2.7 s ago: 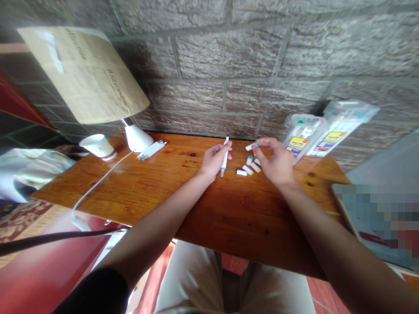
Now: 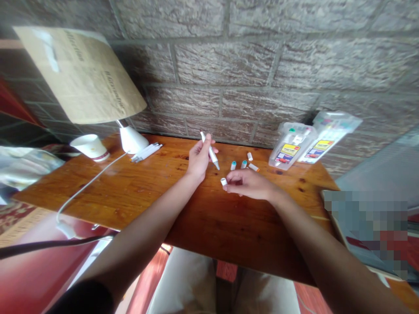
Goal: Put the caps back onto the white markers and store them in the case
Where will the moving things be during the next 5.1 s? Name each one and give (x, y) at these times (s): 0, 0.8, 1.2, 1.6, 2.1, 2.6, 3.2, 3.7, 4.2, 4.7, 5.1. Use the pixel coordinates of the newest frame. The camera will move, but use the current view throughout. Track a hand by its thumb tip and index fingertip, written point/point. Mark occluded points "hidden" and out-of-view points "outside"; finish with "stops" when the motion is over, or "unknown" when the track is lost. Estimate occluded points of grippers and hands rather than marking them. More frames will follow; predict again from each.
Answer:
white dual-tip marker: (210, 152) (222, 158) (233, 164) (232, 163) (230, 160) (206, 153) (220, 155) (221, 156) (231, 164) stops
left hand: (212, 134)/(215, 144) (231, 146)/(230, 155) (242, 164)/(230, 173) (240, 163)/(228, 171) (238, 160)/(232, 168) (204, 134)/(212, 148) (224, 143)/(226, 153) (227, 146)/(228, 155) (240, 162)/(230, 170) stops

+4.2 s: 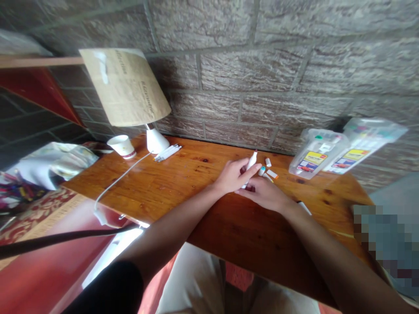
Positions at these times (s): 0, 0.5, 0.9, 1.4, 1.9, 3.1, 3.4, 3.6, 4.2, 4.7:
right hand: (237, 190)/(239, 192) (240, 185)/(243, 191) (241, 184)/(244, 191) (242, 182)/(245, 189) (240, 184)/(245, 189) (239, 188)/(244, 191) stops

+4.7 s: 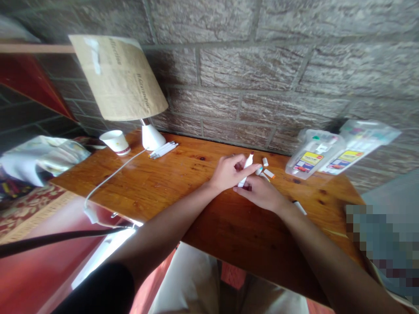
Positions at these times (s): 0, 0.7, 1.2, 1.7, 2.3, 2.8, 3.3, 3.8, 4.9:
white dual-tip marker: (246, 169) (246, 170) (224, 153) (222, 154) (228, 156) (229, 155) (227, 155) (244, 165) (247, 169)
white cap with orange end: (269, 174) (269, 174) (269, 174) (269, 174) (269, 174) (272, 158) (235, 185) hidden (244, 186)
left hand: (260, 167)/(242, 172) (260, 166)/(242, 172) (227, 136)/(229, 153) (222, 133)/(226, 151) (229, 136)/(232, 154) (232, 137)/(234, 153) (231, 138)/(234, 156) (255, 163)/(245, 173) (258, 172)/(248, 173)
right hand: (236, 188)/(239, 190) (236, 190)/(238, 190) (235, 189)/(241, 193) (240, 191)/(244, 177) (271, 172)/(268, 171) (269, 162)/(266, 159) (235, 190)/(234, 187) (236, 186)/(234, 187) (264, 159)/(258, 159)

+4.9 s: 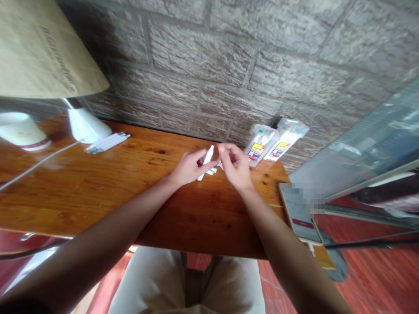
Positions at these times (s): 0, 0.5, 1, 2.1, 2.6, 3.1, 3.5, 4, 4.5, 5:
white dual-tip marker: (207, 160) (211, 162) (222, 153) (228, 158) (209, 135) (207, 142) (213, 153) (212, 153) (212, 153) (217, 155)
white cap with orange end: (201, 177) (202, 168) (211, 163) (210, 164) hidden hidden hidden hidden hidden hidden
white cap with orange end: (223, 153) (223, 153) (223, 153) (223, 153) (223, 153) (226, 156) (242, 144) (235, 142) (228, 147) (232, 149)
left hand: (216, 163)/(207, 165) (209, 175)/(200, 171) (213, 173)/(203, 175) (213, 155)/(209, 173) (206, 149)/(208, 149) (206, 147)/(206, 152) (214, 157)/(211, 159) (212, 157)/(210, 160) (212, 159)/(210, 158) (214, 161)/(215, 157)
right hand: (219, 150)/(216, 150) (208, 162)/(208, 163) (213, 154)/(213, 161) unknown

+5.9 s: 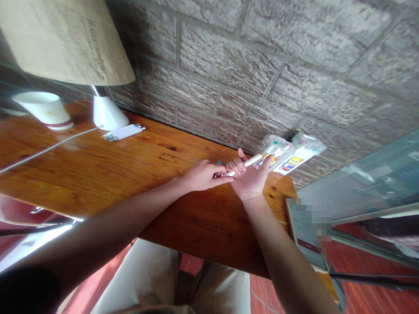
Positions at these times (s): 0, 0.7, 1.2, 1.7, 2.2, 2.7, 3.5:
white dual-tip marker: (243, 166) (246, 170) (273, 145) (262, 147) (248, 156) (247, 155) (225, 153)
white cap with orange end: hidden hidden (244, 156) (236, 154) (223, 162) (221, 161) (211, 146)
white cap with orange end: (257, 158) (261, 162) (301, 137) (287, 142) (273, 150) (270, 150) (240, 160)
left hand: (232, 181)/(220, 183) (232, 187)/(216, 188) (227, 166)/(225, 166) (225, 164)/(225, 163) (227, 167)/(222, 170) (226, 167)/(223, 168) (220, 150)/(217, 146)
right hand: (276, 152)/(242, 154) (273, 150)/(250, 164) (272, 142)/(267, 138) (263, 147)/(265, 138) (247, 156)/(249, 150) (239, 159)/(245, 150) (240, 157)/(242, 155)

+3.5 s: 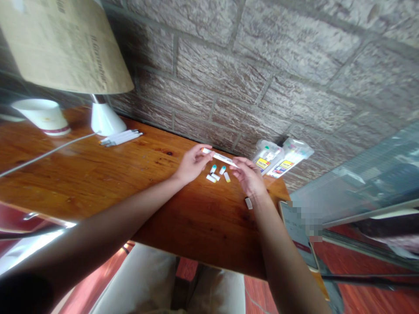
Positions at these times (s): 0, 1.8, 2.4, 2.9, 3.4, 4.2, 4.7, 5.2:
white dual-tip marker: (220, 157) (295, 152) (283, 157) (266, 154) stops
white cap with orange end: (234, 164) (311, 152) (291, 149) (268, 150) stops
bunch of uncapped white markers: (122, 138) (122, 138) (122, 138) (122, 138) (122, 138) (126, 136) (152, 144) (195, 164)
left hand: (215, 155)/(212, 150) (221, 163)/(217, 169) (221, 163)/(217, 169) (221, 165)/(216, 171) (214, 166)/(213, 169) (154, 141)/(133, 127) (152, 148)/(148, 142) (201, 151)/(200, 151)
right hand: (234, 161)/(236, 159) (282, 151)/(278, 147) (285, 153)/(282, 149) (257, 155)/(252, 154) (219, 171)/(220, 181) (221, 167)/(220, 179) stops

